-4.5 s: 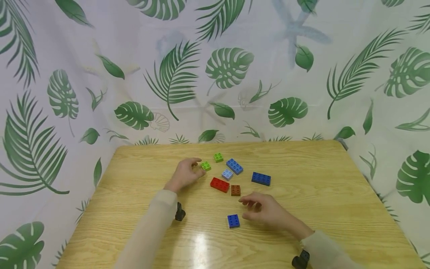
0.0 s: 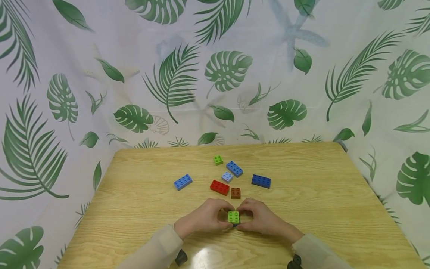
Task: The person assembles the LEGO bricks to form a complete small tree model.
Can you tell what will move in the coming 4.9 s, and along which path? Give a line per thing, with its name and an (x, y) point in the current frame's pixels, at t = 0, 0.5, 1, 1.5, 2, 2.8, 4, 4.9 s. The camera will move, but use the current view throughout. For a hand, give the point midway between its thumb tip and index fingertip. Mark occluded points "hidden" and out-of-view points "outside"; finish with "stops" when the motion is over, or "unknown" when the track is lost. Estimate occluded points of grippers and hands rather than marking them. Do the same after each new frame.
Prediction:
brown square brick: (236, 193) (236, 193) (236, 193) (236, 193) (236, 193) (236, 193) (237, 207) (236, 216)
right hand: (240, 213) (239, 212) (239, 212) (243, 206) (244, 190) (241, 190) (242, 203) (241, 211)

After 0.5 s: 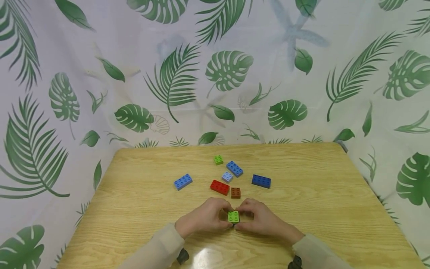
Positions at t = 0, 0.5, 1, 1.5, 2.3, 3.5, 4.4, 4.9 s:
brown square brick: (236, 193) (236, 193) (236, 193) (236, 193) (236, 193) (237, 207) (236, 215) (236, 215)
right hand: (239, 212) (239, 211) (243, 206) (244, 190) (242, 190) (243, 202) (241, 210) (241, 211)

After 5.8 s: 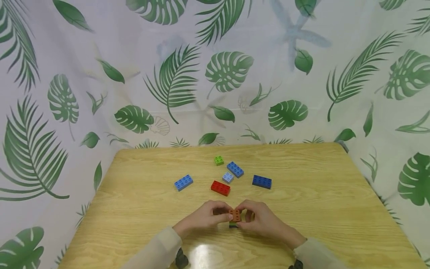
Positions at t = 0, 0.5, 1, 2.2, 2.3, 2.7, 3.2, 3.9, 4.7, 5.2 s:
light blue long brick: (183, 182) (183, 182) (183, 182) (183, 182) (183, 181) (183, 182) (192, 183) (207, 191) (220, 205) (221, 207)
left hand: (238, 207) (235, 201) (205, 178) (194, 179) (194, 179) (194, 179) (201, 181) (215, 188) (228, 200) (229, 203)

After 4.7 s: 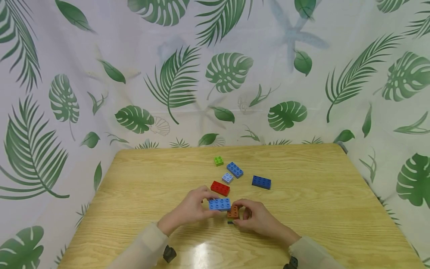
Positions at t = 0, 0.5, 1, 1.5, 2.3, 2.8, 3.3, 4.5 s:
right hand: (237, 207) (237, 207) (237, 207) (235, 205) (233, 205) (234, 206) (234, 206) (258, 179)

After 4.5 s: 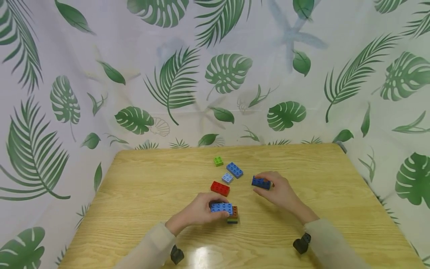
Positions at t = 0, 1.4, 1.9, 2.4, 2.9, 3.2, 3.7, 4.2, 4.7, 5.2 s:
dark blue long brick: (261, 183) (262, 181) (260, 182) (251, 194) (247, 203) (246, 207) (244, 209) stops
right hand: (257, 179) (261, 176) (260, 178) (251, 190) (247, 198) (246, 201) stops

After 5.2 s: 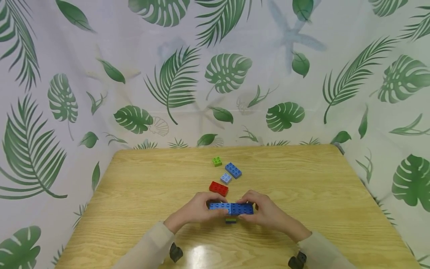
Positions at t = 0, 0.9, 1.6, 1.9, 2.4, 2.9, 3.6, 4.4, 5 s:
red long brick: (218, 188) (218, 188) (219, 189) (217, 189) (218, 189) (222, 195) (225, 206) stops
left hand: (233, 200) (222, 181) (223, 184) (223, 185) (223, 186) (226, 192) (229, 202) stops

